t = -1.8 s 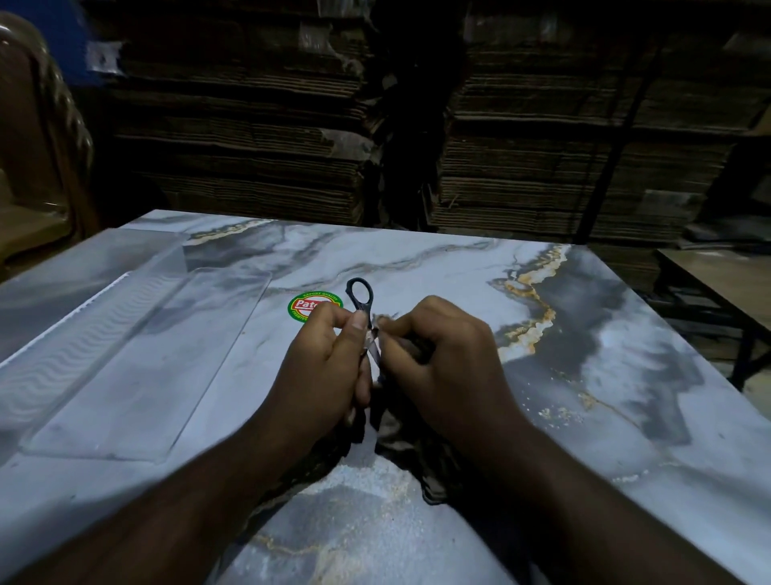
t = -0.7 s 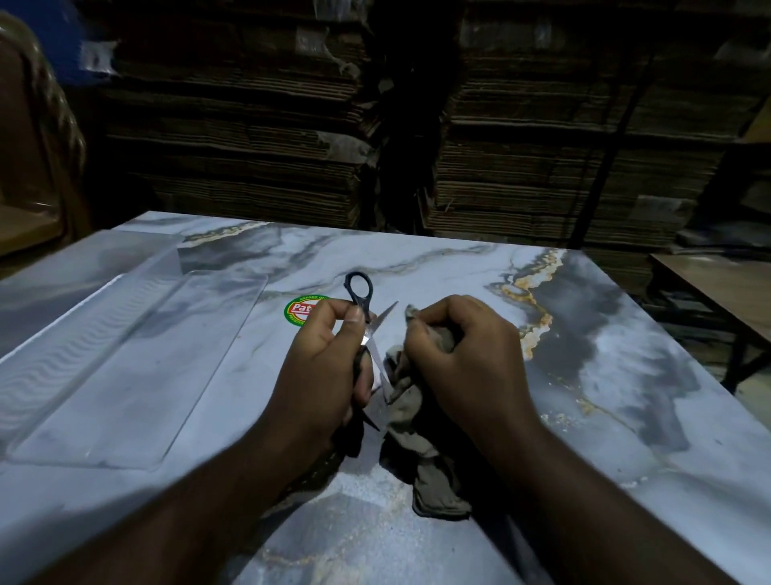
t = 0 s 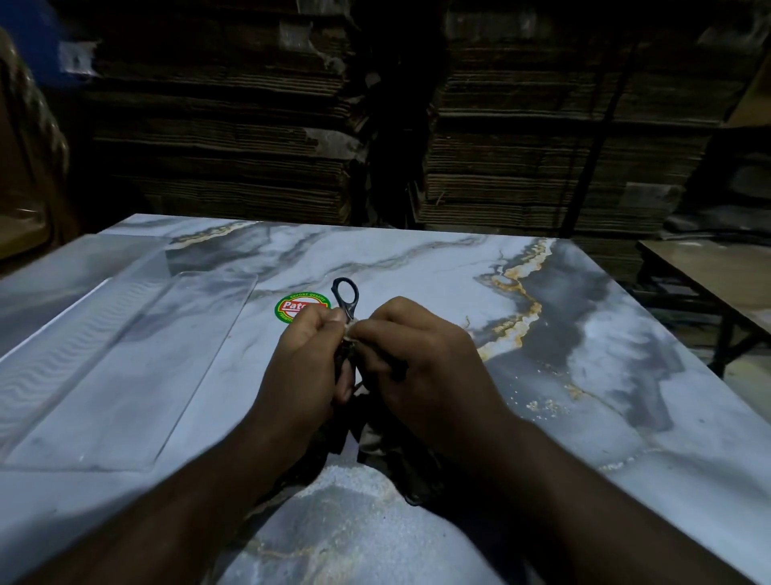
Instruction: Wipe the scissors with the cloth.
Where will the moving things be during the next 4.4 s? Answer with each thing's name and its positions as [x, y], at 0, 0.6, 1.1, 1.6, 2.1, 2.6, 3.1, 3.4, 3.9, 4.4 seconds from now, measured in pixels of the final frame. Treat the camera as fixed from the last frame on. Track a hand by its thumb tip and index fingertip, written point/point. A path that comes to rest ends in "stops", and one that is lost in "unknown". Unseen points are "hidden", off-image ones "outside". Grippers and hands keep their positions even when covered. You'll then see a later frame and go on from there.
grey-brown cloth: [392, 434] [401, 432] [394, 433] [392, 430] [395, 432] [397, 433] [399, 435] [408, 413] stops
left hand: [339, 312]/[345, 342] [337, 311]/[347, 345] [326, 303]/[346, 352] [331, 301]/[347, 347] [332, 305]/[342, 343] [334, 306]/[352, 328] [341, 308]/[369, 320] [339, 309]/[368, 313] [340, 306]/[368, 311] [326, 297]/[365, 302]
right hand: [367, 340]/[357, 336] [375, 337]/[366, 330] [369, 341]/[356, 330] [365, 337]/[355, 336] [368, 332]/[360, 330] [377, 330]/[373, 330] [392, 323]/[397, 337] [415, 312]/[416, 318] [412, 310]/[412, 308] [402, 321]/[399, 313]

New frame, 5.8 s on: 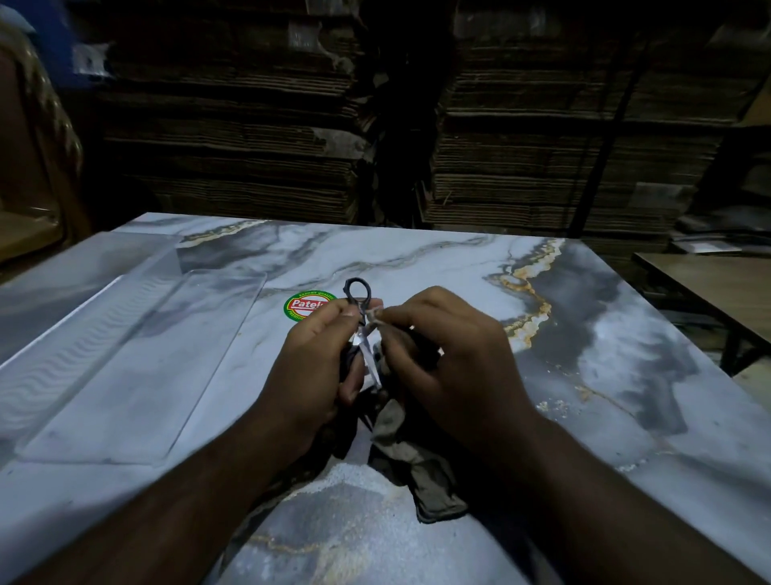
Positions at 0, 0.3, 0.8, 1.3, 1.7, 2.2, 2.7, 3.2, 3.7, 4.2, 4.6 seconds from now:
small black-handled scissors: [361, 334] [363, 336] [369, 338] [363, 337] [363, 330] [374, 336] [370, 334] [374, 304] [375, 323] [354, 324] [357, 331]
grey-brown cloth: [404, 434] [406, 426] [407, 442] [406, 440] [416, 420] [420, 430] [412, 397] [415, 397] [416, 417] [405, 432] [407, 444]
left hand: [349, 307]/[384, 309] [351, 308]/[386, 308] [357, 313]/[390, 324] [354, 314]/[381, 324] [345, 307]/[375, 319] [365, 312]/[381, 307] [383, 318]/[381, 356] [356, 298]/[380, 316] [369, 301]/[382, 328] [350, 295]/[364, 294] [350, 299]/[372, 304]
right hand: [393, 329]/[383, 315] [406, 322]/[402, 317] [390, 338]/[382, 333] [384, 336]/[377, 333] [416, 320]/[408, 310] [408, 321]/[405, 318] [408, 312]/[397, 311] [411, 302]/[410, 314] [392, 319]/[393, 321] [372, 339]/[366, 322] [385, 339]/[382, 340]

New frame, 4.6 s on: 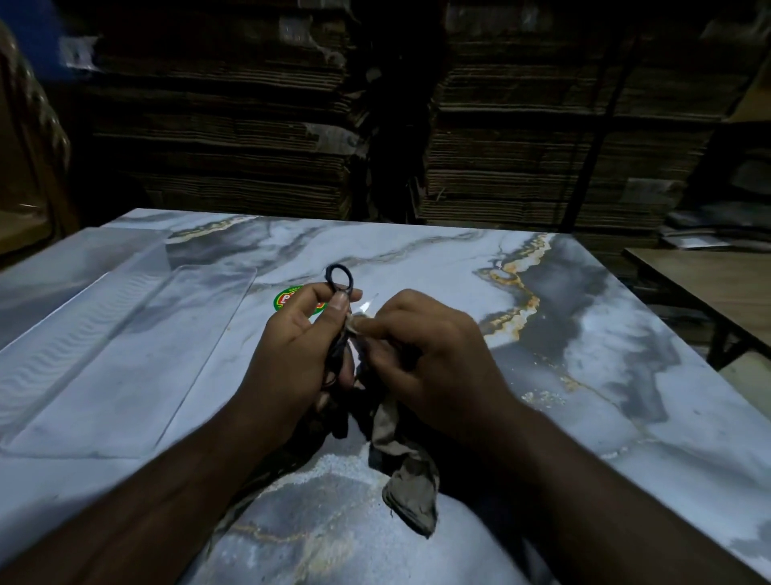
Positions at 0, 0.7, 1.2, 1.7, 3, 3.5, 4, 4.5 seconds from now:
small black-handled scissors: [345, 323] [346, 321] [349, 321] [353, 326] [359, 330] [359, 331] [357, 329] [351, 327]
grey-brown cloth: [394, 434] [400, 405] [399, 396] [389, 392] [385, 394] [384, 399] [403, 384] [386, 411]
left hand: [337, 292]/[359, 297] [338, 290]/[362, 300] [337, 287]/[363, 294] [346, 297]/[366, 303] [351, 304]/[368, 311] [353, 303]/[370, 311] [348, 296]/[372, 303] [345, 294]/[370, 292]
right hand: [372, 331]/[369, 332] [368, 319]/[367, 313] [375, 315]/[371, 304] [377, 313]/[378, 321] [383, 309]/[383, 321] [380, 317]/[381, 327] [406, 289]/[407, 299] [366, 324]/[375, 332]

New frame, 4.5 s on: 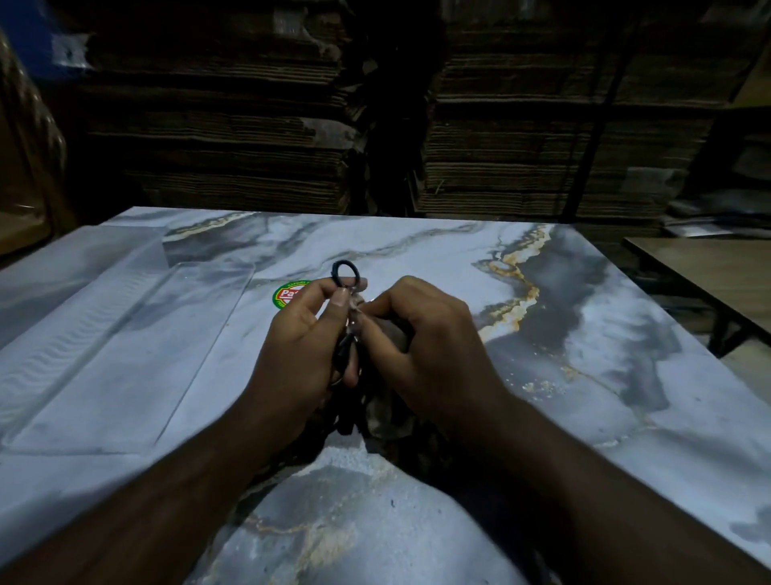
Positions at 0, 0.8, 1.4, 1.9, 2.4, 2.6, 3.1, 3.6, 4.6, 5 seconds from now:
grey-brown cloth: [385, 404] [385, 388] [384, 399] [385, 412] [389, 416] [388, 393] [389, 402] [388, 405] [389, 412] [391, 410]
right hand: [364, 318]/[374, 325] [384, 298]/[390, 309] [380, 307]/[388, 317] [369, 319]/[378, 324] [370, 326]/[378, 331] [385, 307]/[393, 314] [382, 309]/[391, 319] [367, 317]/[372, 316] [367, 324]/[361, 312] [371, 318]/[367, 305]

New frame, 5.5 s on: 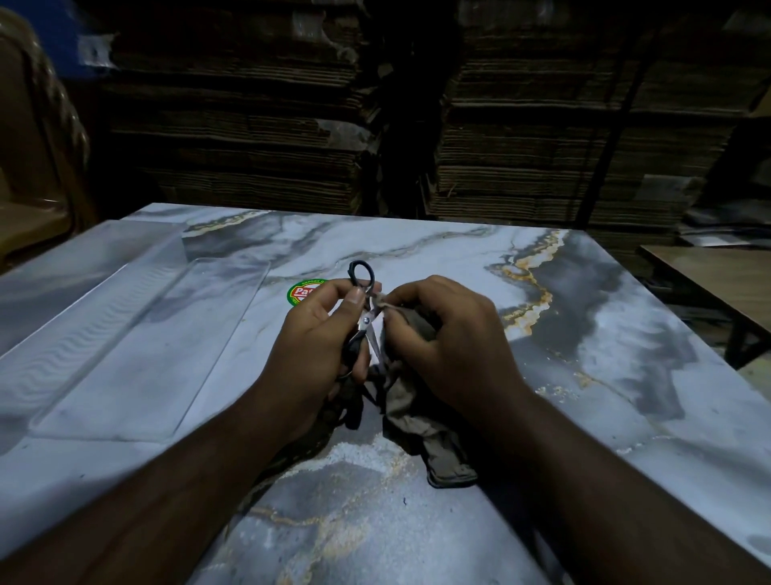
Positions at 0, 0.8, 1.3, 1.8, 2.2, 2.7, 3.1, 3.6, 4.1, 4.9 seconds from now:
grey-brown cloth: [410, 408] [406, 409] [405, 411] [424, 397] [410, 410] [418, 428] [425, 429] [414, 394] [422, 430] [418, 435]
left hand: [356, 289]/[382, 295] [360, 274]/[391, 288] [357, 285]/[388, 289] [363, 287]/[389, 302] [353, 283]/[377, 292] [362, 290]/[386, 309] [367, 291]/[388, 312] [362, 292]/[382, 312] [351, 285]/[374, 288] [348, 285]/[368, 285]
right hand: [393, 312]/[392, 305] [384, 312]/[380, 305] [382, 314]/[385, 311] [417, 303]/[419, 305] [381, 320]/[379, 310] [388, 328]/[380, 332] [383, 332]/[395, 334] [409, 299]/[406, 298] [387, 345]/[380, 348] [382, 338]/[390, 349]

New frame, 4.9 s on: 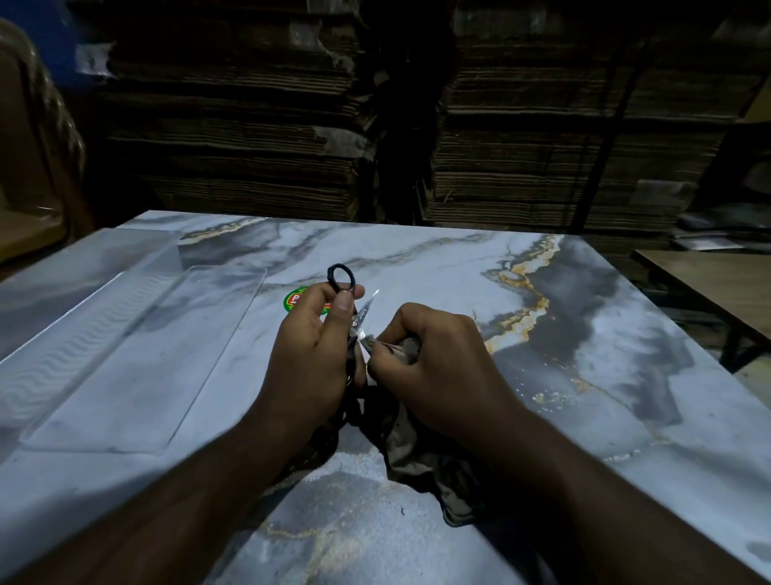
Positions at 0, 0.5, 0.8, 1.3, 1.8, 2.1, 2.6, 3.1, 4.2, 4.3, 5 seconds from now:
grey-brown cloth: [416, 444] [415, 448] [418, 445] [416, 442] [424, 449] [423, 444] [426, 448] [414, 441] [420, 446] [422, 447] [441, 458]
left hand: [345, 292]/[365, 293] [354, 298]/[374, 302] [348, 296]/[369, 300] [355, 299]/[376, 303] [346, 293]/[366, 297] [358, 297]/[377, 303] [342, 290]/[362, 296] [351, 291]/[376, 303] [340, 295]/[365, 306] stops
right hand: [379, 346]/[387, 357] [375, 349]/[394, 353] [378, 359]/[381, 360] [381, 348]/[378, 350] [378, 359]/[381, 367] [380, 350]/[382, 354] [376, 361]/[381, 367] [374, 336]/[372, 330] [369, 350]/[384, 357] [371, 354]/[386, 359] [377, 365]/[395, 374]

